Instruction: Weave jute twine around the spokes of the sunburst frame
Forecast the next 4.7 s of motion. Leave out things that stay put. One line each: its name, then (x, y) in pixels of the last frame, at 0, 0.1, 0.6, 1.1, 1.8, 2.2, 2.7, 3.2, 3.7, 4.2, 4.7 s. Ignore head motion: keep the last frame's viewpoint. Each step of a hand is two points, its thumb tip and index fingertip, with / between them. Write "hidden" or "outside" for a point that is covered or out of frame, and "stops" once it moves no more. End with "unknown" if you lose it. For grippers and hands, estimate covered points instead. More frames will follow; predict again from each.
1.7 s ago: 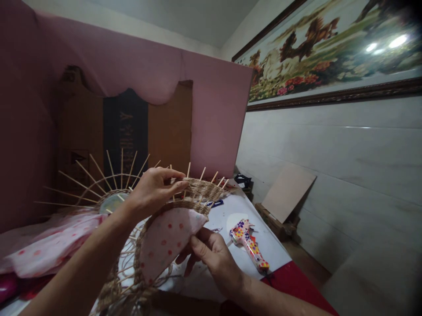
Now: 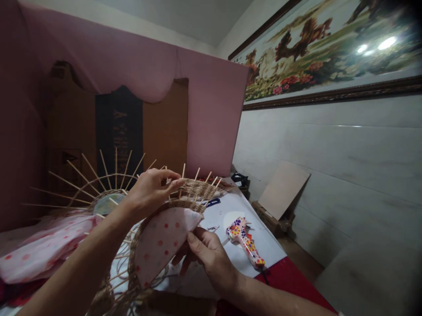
woven jute fan frame with pink dotted center: (157, 217) (157, 217) (157, 217) (165, 215) (210, 172) (174, 187) (140, 199) (135, 200) (137, 203) (138, 203) (142, 206)
left hand: (185, 182)/(182, 183) (186, 183)/(182, 182) (184, 181)/(183, 183) (183, 175)/(184, 173) (161, 190)/(155, 191) (175, 204)/(185, 201) (146, 223)/(148, 215) (149, 224)/(152, 214) (150, 226)/(150, 215) (152, 226)/(152, 215) (156, 228)/(156, 221)
right hand: (190, 232)/(175, 242) (190, 232)/(176, 242) (191, 231)/(176, 240) (194, 225)/(182, 225) (228, 192)/(221, 192) (202, 206)/(188, 214) (201, 194)/(201, 194) (200, 190)/(200, 195) (237, 170)/(233, 185) (198, 187)/(192, 189) (189, 187)/(188, 188)

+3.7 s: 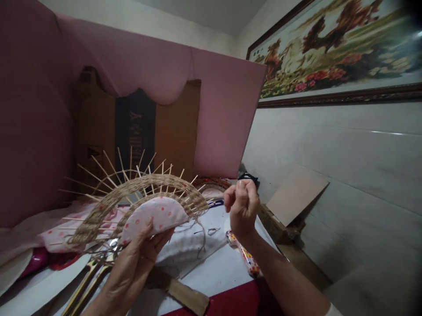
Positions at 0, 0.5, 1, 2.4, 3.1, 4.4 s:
woven jute fan frame with pink dotted center: (146, 201) (147, 201) (150, 204) (150, 204) (152, 204) (156, 206)
left hand: (156, 222)/(156, 212) (158, 223)/(158, 212) (161, 225)/(162, 218) (159, 226)/(161, 220) (158, 225)/(158, 217) (160, 226)/(161, 219)
right hand: (239, 181)/(233, 194) (201, 191)/(195, 193) (193, 189)/(192, 191) (199, 190)/(195, 192) (227, 174)/(231, 187) (223, 175)/(229, 183)

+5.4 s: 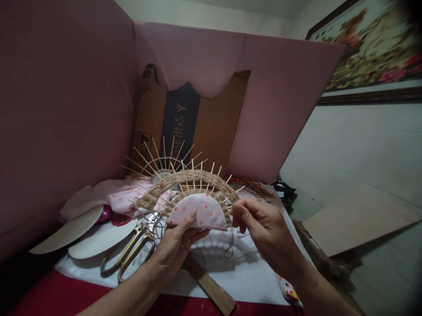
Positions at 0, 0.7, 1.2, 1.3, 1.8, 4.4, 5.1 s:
woven jute fan frame with pink dotted center: (194, 197) (200, 191) (217, 192) (217, 196) (211, 210) (171, 191) (192, 219)
floral hot glue gun: (286, 288) (286, 288) (286, 288) (286, 288) (286, 288) (307, 239) (209, 209)
left hand: (197, 214)/(200, 213) (199, 216)/(204, 222) (183, 202)/(185, 193) (184, 203)/(185, 192) (180, 200)/(184, 197) (154, 181)/(156, 176) (179, 199)/(182, 195)
right hand: (234, 206)/(236, 226) (218, 208)/(208, 206) (232, 212)/(228, 205) (232, 217)/(228, 210) (227, 237)/(224, 231) (293, 246)/(295, 239) (211, 221)/(212, 247)

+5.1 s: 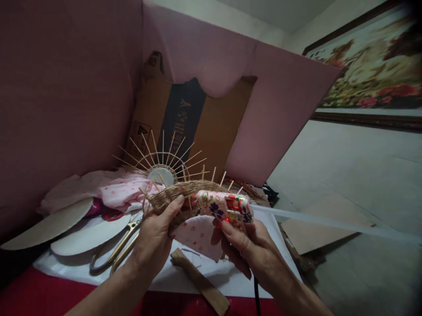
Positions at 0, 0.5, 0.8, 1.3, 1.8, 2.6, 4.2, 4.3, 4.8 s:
woven jute fan frame with pink dotted center: (198, 217) (194, 220) (195, 220) (196, 220) (196, 220) (195, 218) hidden hidden (190, 202)
floral hot glue gun: (226, 209) (212, 206) (213, 207) (215, 206) (215, 207) (217, 205) (271, 240) (271, 244) (257, 244)
right hand: (222, 220)/(219, 245) (213, 215)/(217, 242) (215, 213)/(218, 241) (215, 215)/(220, 241) (216, 216)/(220, 240) (216, 212)/(213, 235) (267, 240)/(266, 241) (267, 247)/(266, 246) (239, 226)/(232, 225)

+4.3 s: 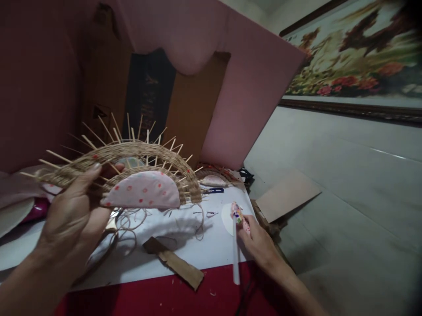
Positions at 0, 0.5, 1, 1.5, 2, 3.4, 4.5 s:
woven jute fan frame with pink dotted center: hidden (156, 190) (149, 196) (148, 198) (150, 198) (150, 200) (154, 200)
floral hot glue gun: (239, 219) (222, 223) stops
right hand: (238, 223)/(237, 222) (206, 208)/(200, 208) (153, 192)/(149, 190) (155, 191)/(149, 189) (157, 194)/(149, 189) (158, 195)/(148, 184) (164, 190)/(156, 178)

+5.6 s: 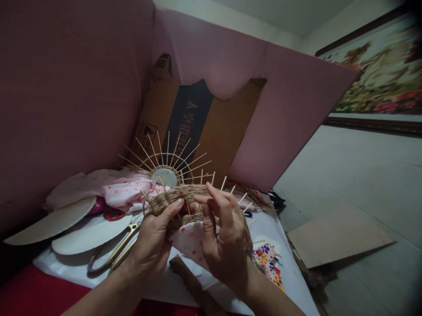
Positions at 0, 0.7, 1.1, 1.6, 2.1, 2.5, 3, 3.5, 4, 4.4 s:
left hand: (185, 199)/(188, 196) (186, 200)/(186, 193) (188, 199)/(189, 193) (186, 200)/(188, 200) (186, 201)/(187, 196) (188, 201)/(189, 197) (187, 201)/(188, 196) (181, 196)/(188, 199) (193, 209)/(190, 193) (190, 208)/(189, 198)
right hand: (207, 211)/(205, 186) (197, 213)/(197, 183) (206, 203)/(206, 181) (225, 201)/(233, 178) (199, 216)/(200, 194) (207, 211)/(208, 190) (204, 211)/(205, 190) (224, 202)/(230, 182) (201, 211)/(199, 190) (208, 210)/(208, 198)

